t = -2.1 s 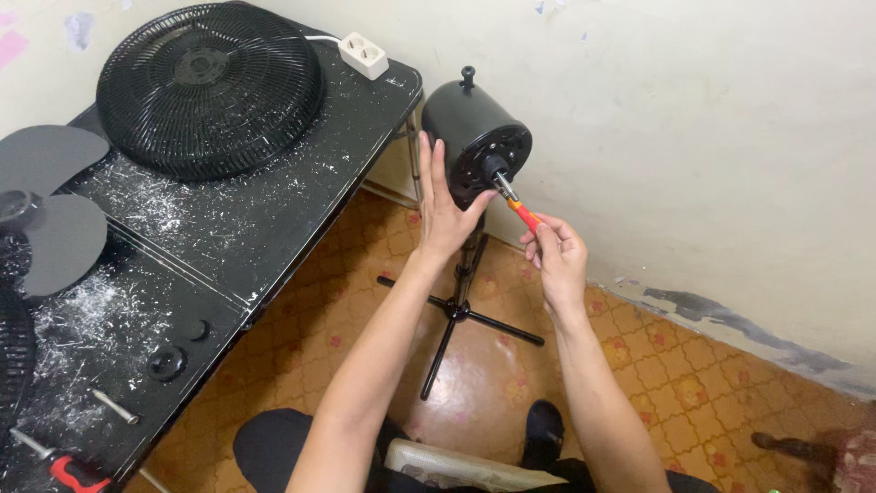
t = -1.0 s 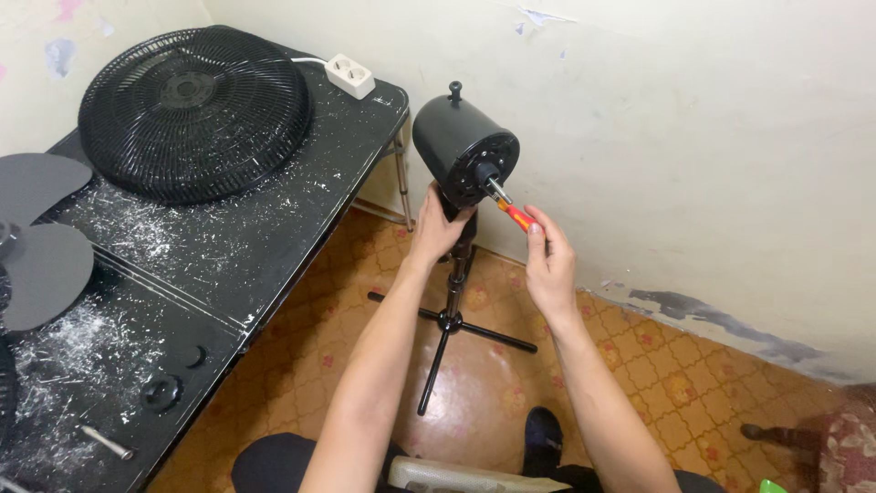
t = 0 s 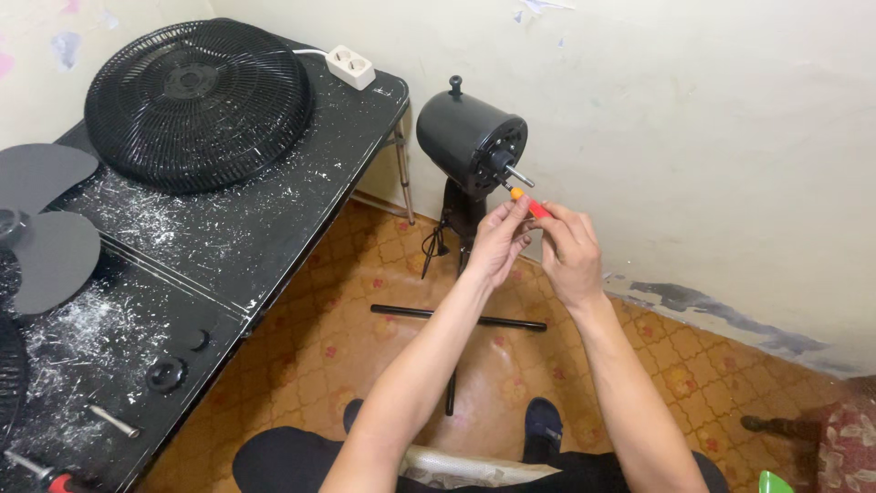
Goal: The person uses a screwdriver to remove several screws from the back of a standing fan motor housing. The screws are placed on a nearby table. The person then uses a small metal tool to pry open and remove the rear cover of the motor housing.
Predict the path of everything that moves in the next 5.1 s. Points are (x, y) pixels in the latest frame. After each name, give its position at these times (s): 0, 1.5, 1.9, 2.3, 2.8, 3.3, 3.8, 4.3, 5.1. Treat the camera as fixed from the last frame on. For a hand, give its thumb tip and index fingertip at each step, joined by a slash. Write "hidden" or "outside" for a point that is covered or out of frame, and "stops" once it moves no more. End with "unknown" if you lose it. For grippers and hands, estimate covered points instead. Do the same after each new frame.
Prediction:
left hand: (516, 200)/(528, 207) (512, 191)/(520, 180) (492, 180)/(507, 180) (505, 189)/(509, 183) (503, 186)/(509, 181) (465, 206)/(505, 177) (474, 207)/(501, 186) (485, 190)/(502, 181) (488, 190)/(506, 177)
right hand: (546, 229)/(538, 218) (550, 214)/(553, 205) (541, 222)/(539, 209) (543, 223)/(562, 197) (538, 222)/(557, 195) (544, 227)/(543, 202) (520, 211)/(524, 199) (512, 204)/(521, 191) (514, 210)/(521, 199)

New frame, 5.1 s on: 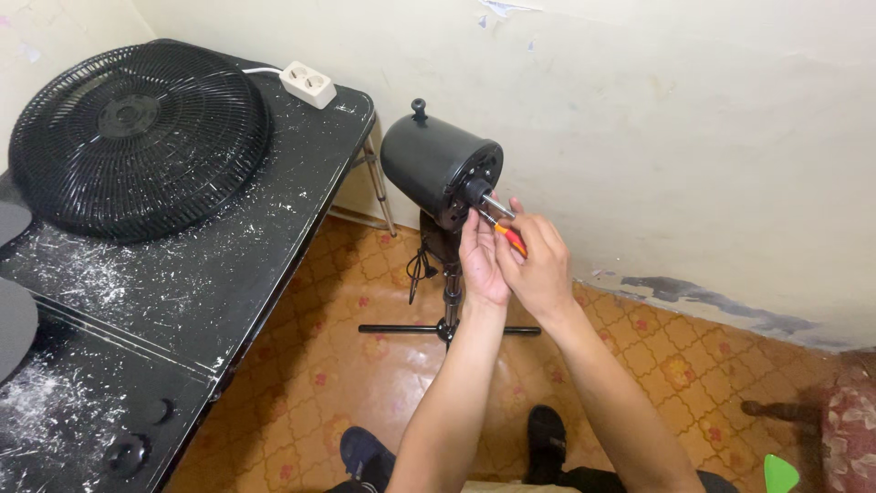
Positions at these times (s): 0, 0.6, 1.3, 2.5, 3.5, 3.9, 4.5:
red and orange screwdriver: (506, 234) (500, 239) (514, 266) (512, 305) (539, 293) (528, 283) (384, 294)
small silver screw: hidden hidden (492, 241) (481, 287) (476, 281) (461, 279) (344, 293)
left hand: (471, 212)/(489, 196) (470, 218)/(488, 205) (485, 240)/(499, 241) (434, 230)/(509, 196) (404, 226)/(497, 183) (384, 226)/(479, 178) (261, 252)/(346, 187)
right hand: (501, 236)/(509, 225) (494, 246)/(498, 229) (501, 270)/(506, 252) (499, 310)/(493, 287) (550, 301)/(535, 283) (536, 288)/(519, 276) (373, 303)/(352, 280)

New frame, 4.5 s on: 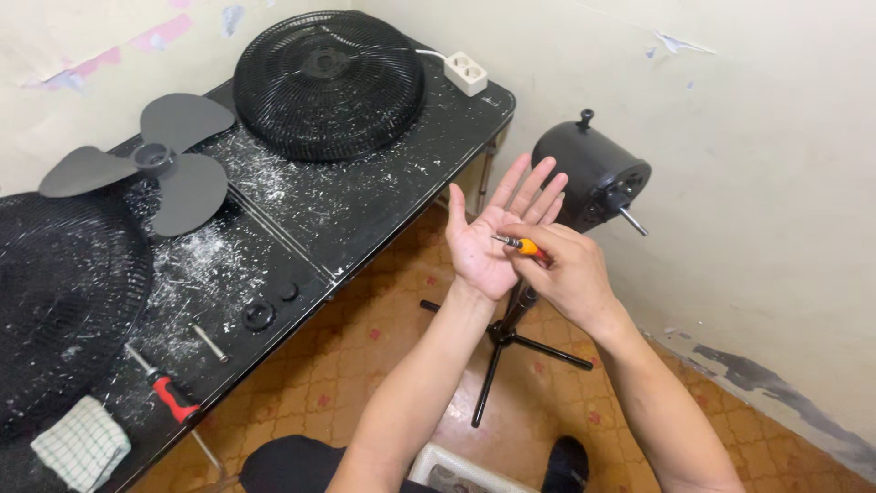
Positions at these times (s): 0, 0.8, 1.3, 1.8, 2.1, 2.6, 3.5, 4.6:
red and orange screwdriver: (528, 248) (388, 222) (337, 235) (343, 246) (353, 249) (366, 247) (646, 260) (641, 221)
small silver screw: (494, 237) (363, 220) (278, 251) (232, 285) (236, 286) (233, 285) hidden hidden
left hand: (447, 181)/(529, 152) (367, 233)/(371, 214) (275, 254)/(278, 246) (232, 289)/(230, 286) (237, 289)/(235, 283) (236, 291)/(234, 278) (555, 234)/(527, 177) (621, 177)/(624, 153)
right hand: (515, 253)/(507, 227) (383, 231)/(372, 215) (328, 245)/(321, 227) (335, 256)/(328, 241) (347, 258)/(339, 244) (359, 256)/(352, 244) (642, 272)/(637, 248) (644, 223)/(634, 222)

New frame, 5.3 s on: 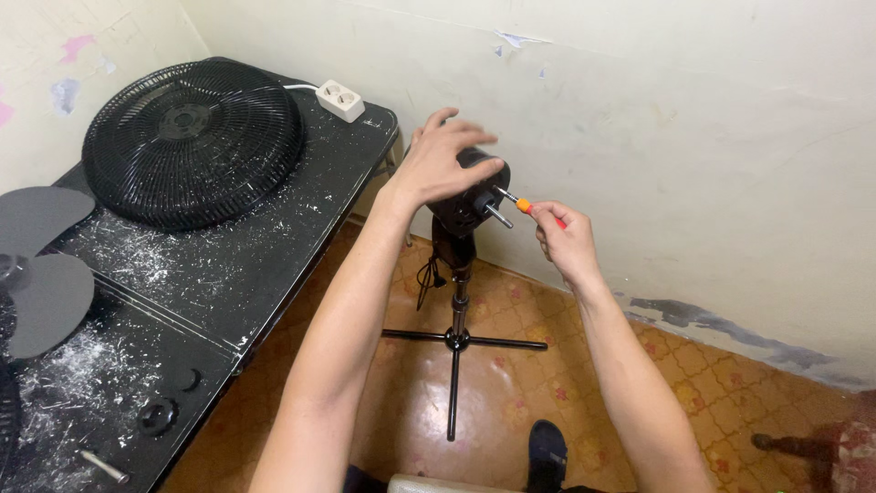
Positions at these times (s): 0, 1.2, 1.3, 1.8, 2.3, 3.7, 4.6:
left hand: (494, 165)/(489, 138) (393, 176)/(387, 176) (416, 240)/(411, 245) (529, 206)/(538, 202) (532, 204)/(538, 185) (536, 203)/(532, 178) (492, 217)/(510, 181)
right hand: (537, 211)/(525, 213) (542, 212)/(544, 192) (542, 213)/(545, 195) (555, 222)/(548, 193) (567, 212)/(570, 197) (556, 218)/(574, 192) (537, 206)/(535, 177)

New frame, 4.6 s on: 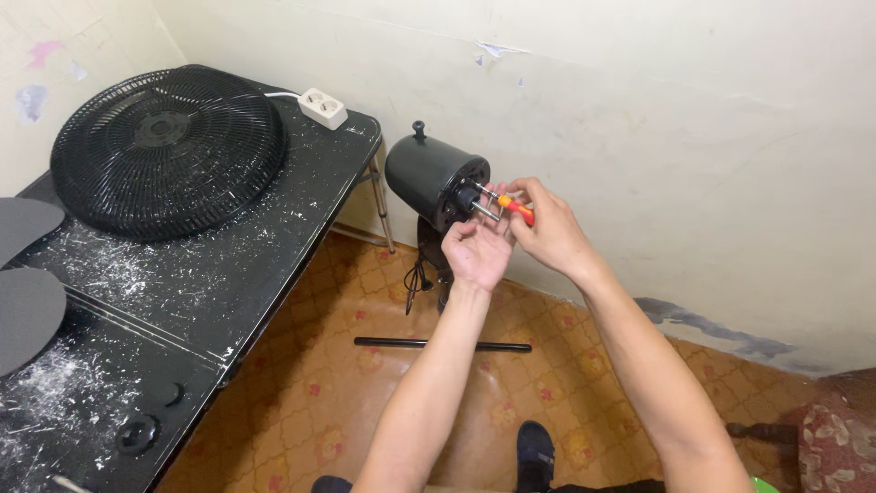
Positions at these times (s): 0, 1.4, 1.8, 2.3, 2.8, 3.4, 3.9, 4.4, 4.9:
red and orange screwdriver: (509, 204) (526, 213) (580, 258) (583, 285) (561, 275) (559, 279) (562, 318) (548, 320) (477, 291)
small silver screw: hidden hidden (548, 244) (548, 264) (530, 269) (505, 277) (463, 266) (452, 271) (429, 283)
left hand: (472, 224)/(487, 188) (487, 209)/(502, 193) (519, 206)/(568, 195) (519, 214)/(578, 198) (483, 228)/(552, 205) (461, 220)/(535, 202) (404, 212)/(488, 184) (390, 211)/(475, 181) (367, 220)/(446, 192)
right hand: (515, 212)/(512, 184) (521, 221)/(505, 193) (577, 270)/(559, 236) (596, 307)/(559, 267) (525, 287)/(546, 271) (531, 279)/(524, 260) (555, 276)/(523, 271) (544, 279)/(514, 274) (447, 296)/(440, 276)

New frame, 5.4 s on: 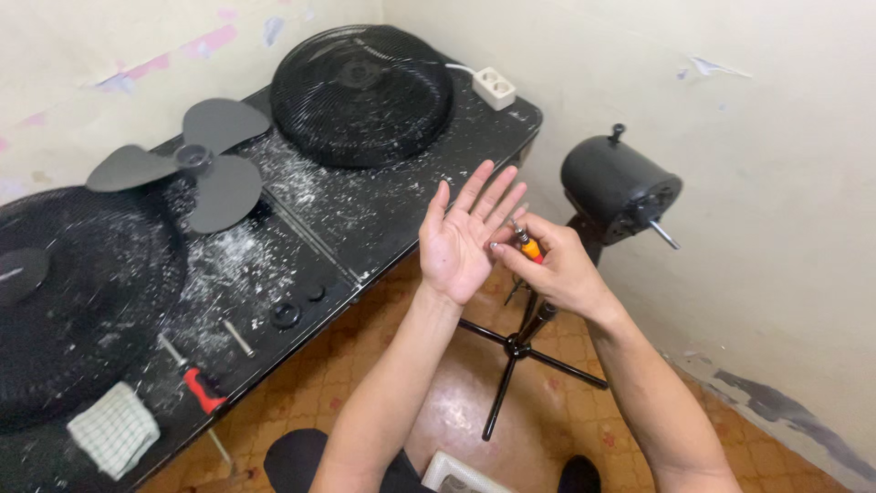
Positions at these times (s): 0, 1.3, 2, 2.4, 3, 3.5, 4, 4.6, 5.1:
red and orange screwdriver: (530, 248) (290, 251) (291, 257) (291, 259) (297, 255) (401, 206) (621, 250) (627, 254) (631, 255)
left hand: (441, 188)/(491, 166) (259, 277)/(243, 245) (269, 279)/(252, 238) (270, 278)/(255, 238) (273, 279)/(255, 238) (360, 219)/(352, 221) (574, 222)/(581, 192) (621, 160)/(600, 126) (625, 162)/(608, 134)
right hand: (500, 252)/(501, 244) (290, 259)/(276, 246) (288, 267)/(268, 251) (287, 268)/(269, 254) (293, 266)/(270, 248) (393, 209)/(380, 195) (613, 257)/(618, 230) (629, 264)/(622, 244) (636, 261)/(627, 244)

